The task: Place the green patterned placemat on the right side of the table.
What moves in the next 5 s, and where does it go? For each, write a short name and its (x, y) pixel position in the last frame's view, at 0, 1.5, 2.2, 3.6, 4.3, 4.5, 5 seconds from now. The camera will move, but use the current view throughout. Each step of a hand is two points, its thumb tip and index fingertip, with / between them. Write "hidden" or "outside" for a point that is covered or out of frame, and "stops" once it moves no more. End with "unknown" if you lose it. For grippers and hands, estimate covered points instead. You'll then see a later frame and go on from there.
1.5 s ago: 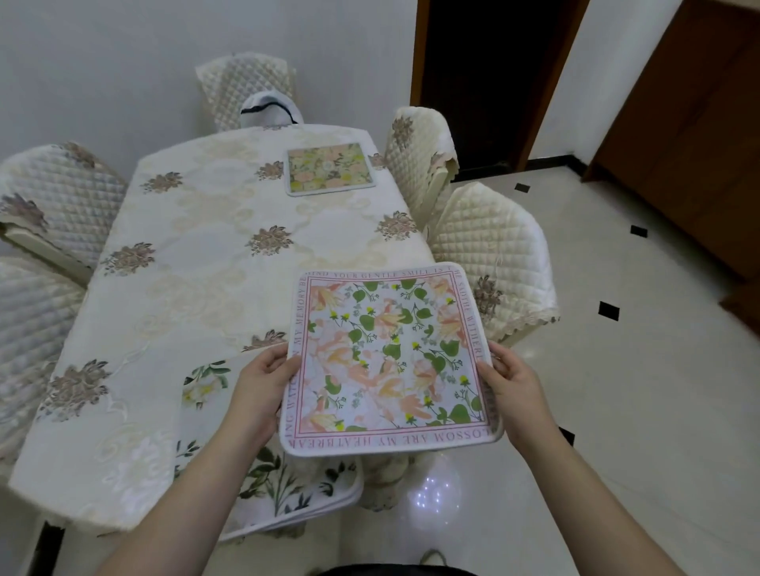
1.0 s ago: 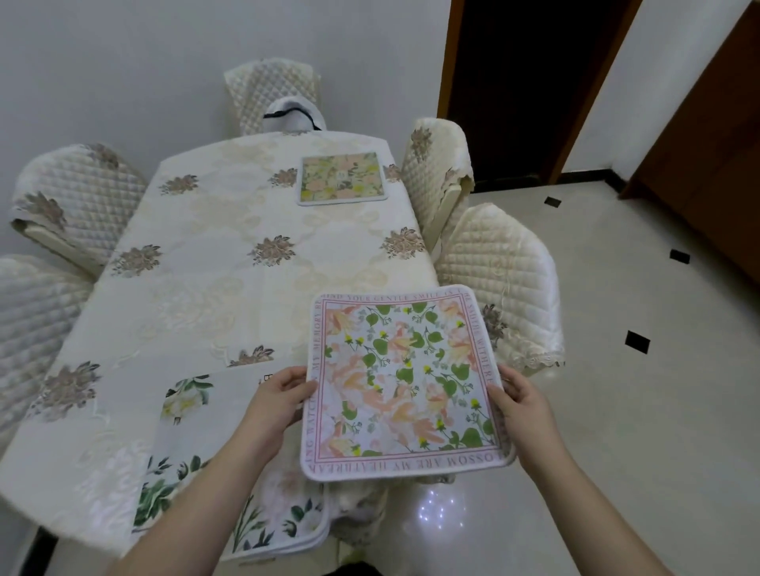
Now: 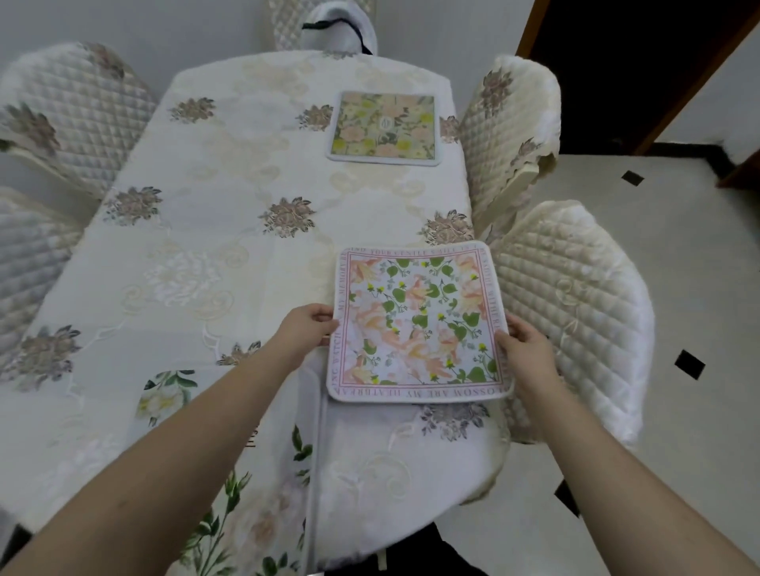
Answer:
green-leaf placemat with pink border: (418, 318) (399, 292) stops
left hand: (335, 324)/(339, 317) (371, 302)/(368, 280) (380, 279)/(373, 251) (342, 264)/(332, 243) (368, 337)/(355, 308) (355, 334)/(335, 305) (338, 341)/(327, 310)
right hand: (499, 332)/(495, 314) (416, 292)/(418, 273) (419, 281)/(431, 257) (457, 260)/(468, 243) (426, 328)/(441, 304) (446, 327)/(460, 303) (416, 341)/(432, 314)

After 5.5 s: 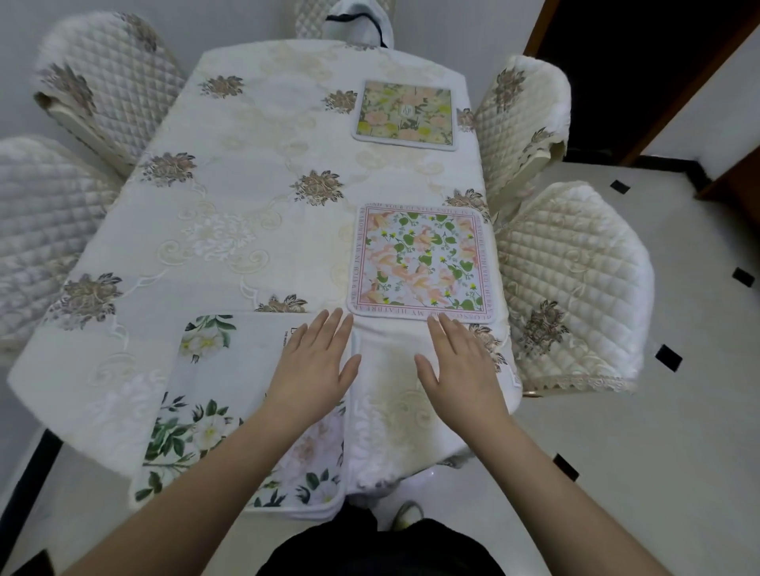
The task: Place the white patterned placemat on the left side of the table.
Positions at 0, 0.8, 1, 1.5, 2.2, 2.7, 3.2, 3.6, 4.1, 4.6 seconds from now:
white floral 'Beautiful' placemat: (252, 400) (252, 400) (252, 400) (252, 400) (252, 400) (257, 405) (238, 416) (188, 428) (57, 453) outside
left hand: (354, 353)/(341, 323) (317, 488)/(302, 437) (285, 493)/(272, 438) (192, 468)/(199, 420) (194, 435)/(181, 397) (157, 428)/(151, 389) (132, 442)/(129, 415) (57, 459)/(59, 437) outside outside
right hand: (421, 354)/(432, 322) (399, 490)/(406, 432) (365, 501)/(377, 442) (291, 476)/(320, 425) (312, 445)/(330, 408) (322, 435)/(330, 401) (322, 432)/(311, 398) (269, 438)/(259, 400) (113, 485)/(110, 438) (14, 485)/(20, 426)

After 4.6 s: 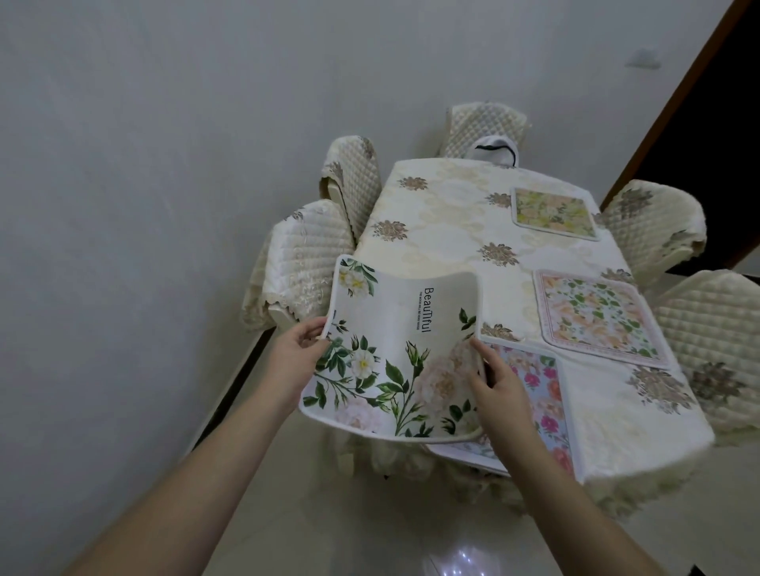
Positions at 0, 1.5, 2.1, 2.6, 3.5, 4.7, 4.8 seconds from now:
white floral 'Beautiful' placemat: (400, 353) (399, 283) (406, 280) stops
left hand: (331, 342)/(332, 320) (349, 277)/(351, 268) (361, 276)/(360, 268) (358, 282)/(356, 274) (388, 272)/(390, 263) (385, 261)/(381, 248) (377, 259)/(369, 247)
right hand: (473, 369)/(472, 338) (451, 298)/(449, 281) (458, 288)/(454, 278) (460, 304)/(458, 290) (406, 276)/(408, 268) (440, 265)/(452, 258) (451, 269)/(462, 263)

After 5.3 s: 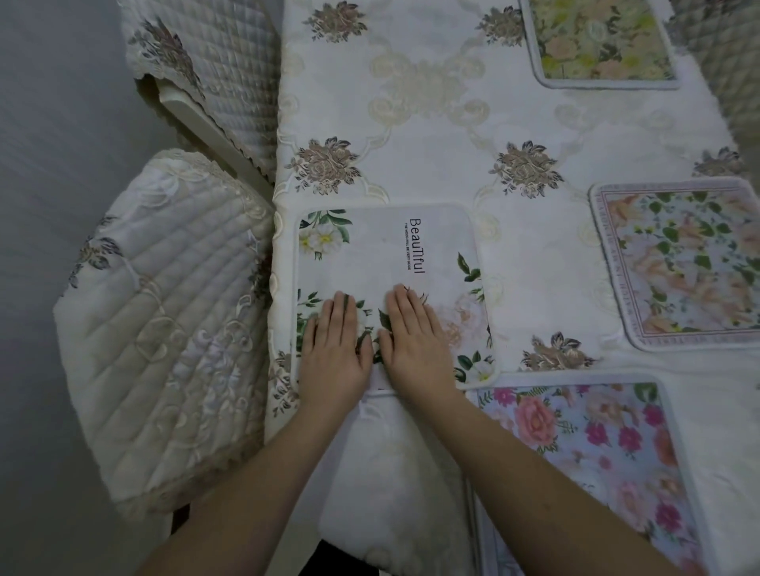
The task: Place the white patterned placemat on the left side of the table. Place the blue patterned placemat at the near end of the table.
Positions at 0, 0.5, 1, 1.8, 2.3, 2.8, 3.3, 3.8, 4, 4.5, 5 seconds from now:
blue placemat with pink roses: (588, 485) (588, 485) (588, 485) (588, 485) (588, 485) (588, 485) (588, 485) (588, 485) (588, 485) (595, 513) (615, 563)
left hand: (362, 335)/(345, 303) (326, 348)/(303, 307) (385, 408)/(370, 351) (501, 566)/(480, 487) outside/(534, 534) outside/(521, 514) (552, 552)/(514, 497) (544, 538)/(506, 481) (552, 541)/(507, 482) (528, 548)/(480, 499) outside/(528, 567)
right hand: (387, 329)/(396, 296) (450, 328)/(465, 295) (452, 402)/(474, 356) outside/(609, 519) outside/(711, 574) outside/(673, 514) (665, 539)/(662, 483) (669, 529)/(679, 475) (670, 526)/(681, 473) (734, 551)/(730, 489) outside/(754, 544)

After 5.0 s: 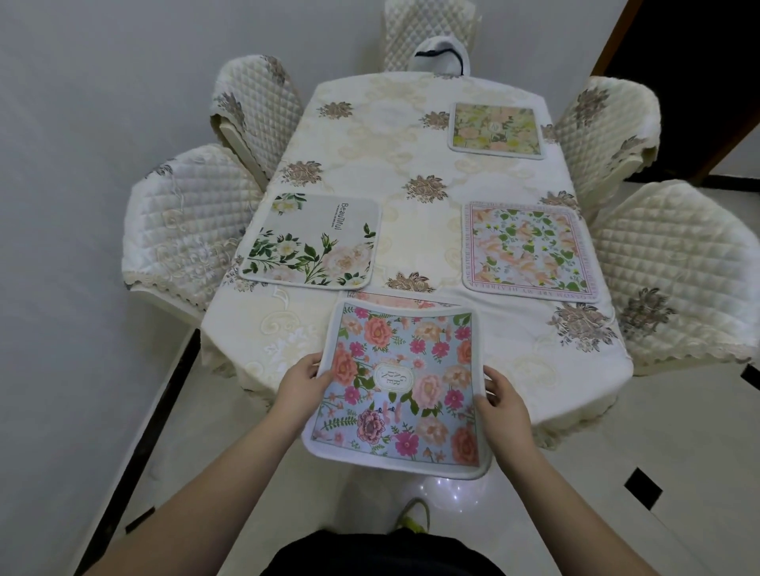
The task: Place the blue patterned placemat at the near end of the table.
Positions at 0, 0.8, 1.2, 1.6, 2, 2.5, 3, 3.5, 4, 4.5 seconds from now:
blue placemat with pink roses: (395, 378) (305, 417) (269, 453) (135, 481) outside outside outside outside (14, 106) (128, 81)
left hand: (336, 369)/(334, 359) (226, 397)/(234, 384) (163, 440)/(175, 417) outside/(6, 452) outside outside outside outside outside (78, 61)/(92, 52)
right hand: (477, 392)/(478, 367) (407, 439)/(411, 404) (399, 473)/(402, 428) (288, 487)/(283, 435) (17, 480)/(40, 413) outside (29, 198)/(28, 169) (25, 145)/(35, 119) (80, 117)/(97, 100) (179, 108)/(191, 94)

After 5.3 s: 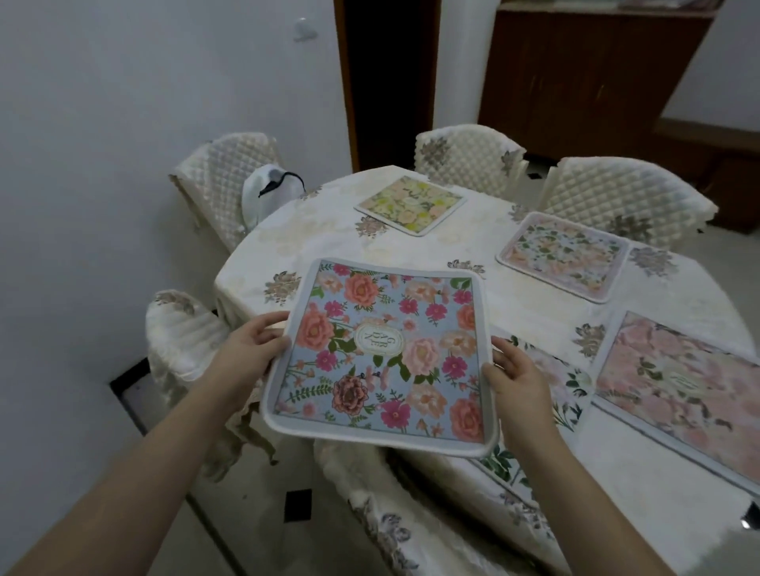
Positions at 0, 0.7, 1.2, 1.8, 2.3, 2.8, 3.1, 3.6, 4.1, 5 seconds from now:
blue placemat with pink roses: (380, 341) (381, 304) (348, 289) (312, 281) (304, 278) (313, 282) stops
left hand: (289, 339)/(293, 317) (310, 292)/(316, 278) (293, 271)/(303, 265) (267, 267)/(276, 262) (269, 261)/(278, 255) (278, 266)/(287, 262) (282, 271)/(286, 266) (283, 274)/(288, 267) (324, 272)/(340, 261) (308, 269)/(322, 261)
right hand: (486, 359)/(488, 336) (467, 331)/(472, 310) (412, 327)/(421, 310) (363, 312)/(373, 301) (342, 309)/(352, 301) (350, 312)/(358, 306) (350, 322)/(361, 319) (351, 325)/(361, 319) (339, 276)/(352, 263) (330, 283)/(348, 277)

